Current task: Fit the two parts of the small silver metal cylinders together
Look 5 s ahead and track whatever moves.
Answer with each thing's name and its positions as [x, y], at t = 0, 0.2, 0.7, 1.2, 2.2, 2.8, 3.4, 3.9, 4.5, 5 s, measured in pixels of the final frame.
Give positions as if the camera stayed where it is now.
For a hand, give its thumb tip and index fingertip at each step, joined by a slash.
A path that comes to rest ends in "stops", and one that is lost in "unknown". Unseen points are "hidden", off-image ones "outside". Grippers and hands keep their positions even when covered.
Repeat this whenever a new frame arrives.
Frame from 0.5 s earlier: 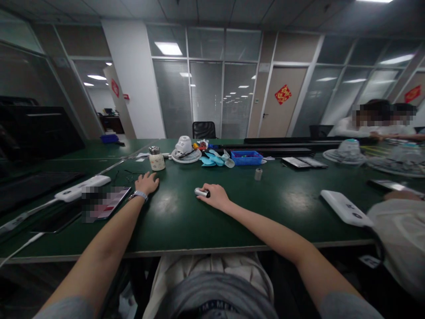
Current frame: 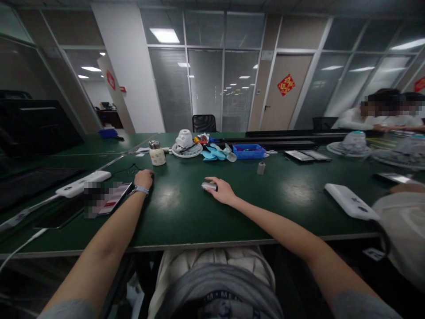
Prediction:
small silver metal cylinder: [209, 186] [213, 179] [218, 179] [217, 180] [216, 180] [217, 181] [217, 181] [217, 181] [251, 170] [255, 169]
left hand: [151, 177]/[154, 174] [150, 176]/[153, 174] [147, 177]/[150, 174] [185, 179]/[188, 176] [192, 189]/[194, 174] [197, 188]/[194, 177] stops
right hand: [207, 189]/[206, 179] [213, 177]/[214, 173] [215, 179]/[217, 171] [214, 181]/[215, 172] [213, 186]/[213, 175] [211, 187]/[215, 178] [212, 186]/[216, 179] [212, 187]/[215, 179] [248, 170]/[251, 170] [252, 169]/[255, 166]

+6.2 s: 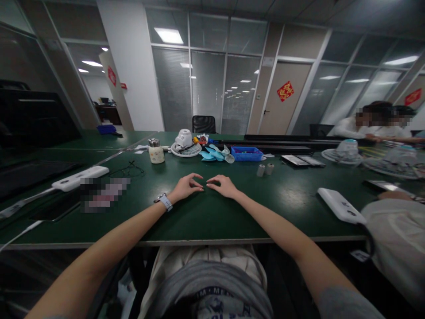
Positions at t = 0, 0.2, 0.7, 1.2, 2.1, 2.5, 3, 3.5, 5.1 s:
small silver metal cylinder: [270, 169] [270, 169] [270, 169] [270, 169] [270, 169] [270, 169] [219, 169] [203, 183] [208, 182]
tiny dark metal insert: hidden [201, 187] [230, 164] [263, 163] hidden hidden hidden hidden hidden
left hand: [204, 191]/[203, 179] [201, 185]/[199, 175] [193, 176]/[189, 174] [193, 178]/[191, 176] [193, 178]/[191, 176] [193, 179]/[191, 176] [194, 177]/[193, 176] [201, 178]/[203, 178] [191, 181]/[189, 181]
right hand: [209, 184]/[208, 182] [202, 191]/[201, 186] [231, 167]/[231, 167] [264, 163]/[265, 164] [268, 169]/[277, 167] [265, 170]/[273, 170] [217, 171]/[222, 169] [199, 190]/[203, 186] [203, 187]/[209, 181]

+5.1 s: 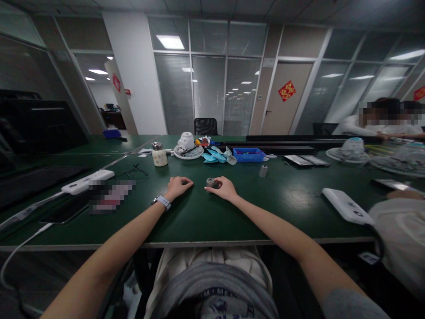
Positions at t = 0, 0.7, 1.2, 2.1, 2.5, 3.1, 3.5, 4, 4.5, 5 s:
small silver metal cylinder: [211, 183] [219, 177] [218, 179] [216, 181] [214, 181] [283, 171] [280, 172] stops
tiny dark metal insert: hidden hidden hidden hidden hidden hidden hidden [191, 186] [226, 168] [280, 168]
left hand: [194, 183]/[192, 183] [195, 180]/[193, 181] [195, 180]/[193, 181] [195, 180]/[193, 180] [194, 180]/[192, 180] [191, 178]/[191, 179] [188, 176]/[190, 177] [182, 177]/[186, 176] stops
right hand: [206, 189]/[212, 182] [221, 174]/[217, 175] [215, 174]/[216, 178] [215, 176]/[214, 178] [211, 183]/[214, 176] [278, 170]/[286, 167] [280, 171]/[295, 162] [196, 188]/[198, 182] [228, 169]/[227, 169] [282, 169]/[283, 169]

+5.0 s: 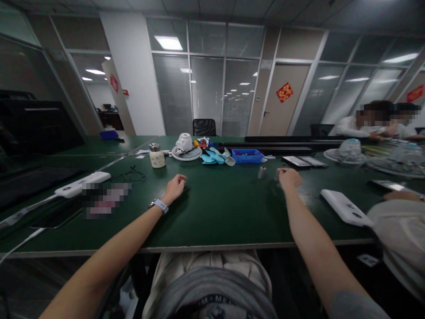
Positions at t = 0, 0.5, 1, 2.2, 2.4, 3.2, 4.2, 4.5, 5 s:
small silver metal cylinder: [262, 173] [262, 173] [262, 173] [211, 186] [209, 188] [213, 185] [214, 184] [216, 183] [252, 170]
tiny dark metal insert: [278, 169] [279, 169] [279, 170] hidden hidden hidden [192, 190] stops
left hand: [183, 181]/[186, 178] [183, 181]/[186, 179] [184, 182]/[187, 179] [205, 184]/[208, 180] [205, 185]/[209, 183] [195, 187]/[193, 183] [186, 178]/[190, 181] [186, 179]/[189, 186] [187, 181]/[186, 189]
right hand: [281, 170]/[281, 170] [282, 169]/[283, 168] [281, 169]/[283, 170] [205, 191]/[206, 175] [205, 193]/[205, 177] [209, 191]/[211, 176] [212, 183]/[216, 181] [213, 186]/[217, 181] [246, 170]/[252, 168]

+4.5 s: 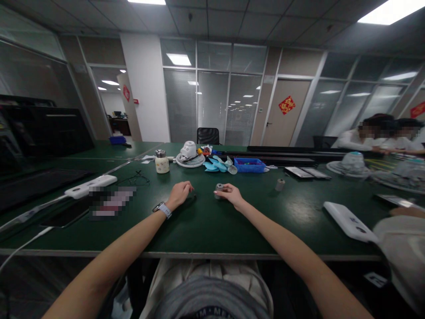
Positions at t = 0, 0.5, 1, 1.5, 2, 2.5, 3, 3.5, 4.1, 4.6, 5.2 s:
small silver metal cylinder: [218, 191] [254, 179] [268, 183] stops
small silver metal cylinder: [280, 185] [280, 185] [280, 185] [280, 185] [280, 185] [280, 185] [280, 185] [280, 185] hidden hidden [285, 176]
tiny dark metal insert: [193, 197] [193, 197] [193, 197] [193, 197] [193, 197] [193, 197] [194, 196] [256, 170] [269, 174] hidden hidden
right hand: [215, 193]/[219, 188] [248, 179]/[254, 177] [264, 181]/[269, 179] [257, 181]/[265, 170] [192, 196]/[189, 193] [204, 195]/[201, 193] [194, 197]/[190, 195] [256, 172]/[255, 170] [271, 175]/[271, 174] [276, 175]/[276, 172] [278, 174]/[287, 171]

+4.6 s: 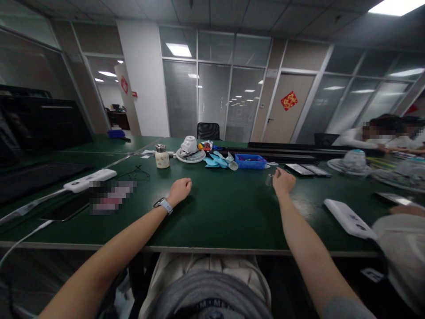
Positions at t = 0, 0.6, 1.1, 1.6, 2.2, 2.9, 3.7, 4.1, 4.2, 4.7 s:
small silver metal cylinder: hidden [287, 173] [213, 184] [210, 187] [212, 188] [218, 184] [287, 179] [283, 183] stops
left hand: [189, 183]/[190, 189] [190, 183]/[190, 189] [207, 185]/[207, 177] [209, 184]/[208, 177] [201, 189]/[198, 180] [199, 183]/[196, 179] [199, 184]/[197, 179] [198, 182]/[196, 178] [196, 180]/[195, 177] [195, 180]/[193, 177]
right hand: [277, 172]/[278, 168] [279, 171]/[289, 168] [209, 190]/[212, 176] [206, 195]/[208, 179] [207, 191]/[211, 185] [219, 179]/[216, 182] [283, 177]/[288, 177] [278, 173]/[290, 164] [253, 170]/[255, 162] [205, 183]/[206, 183]

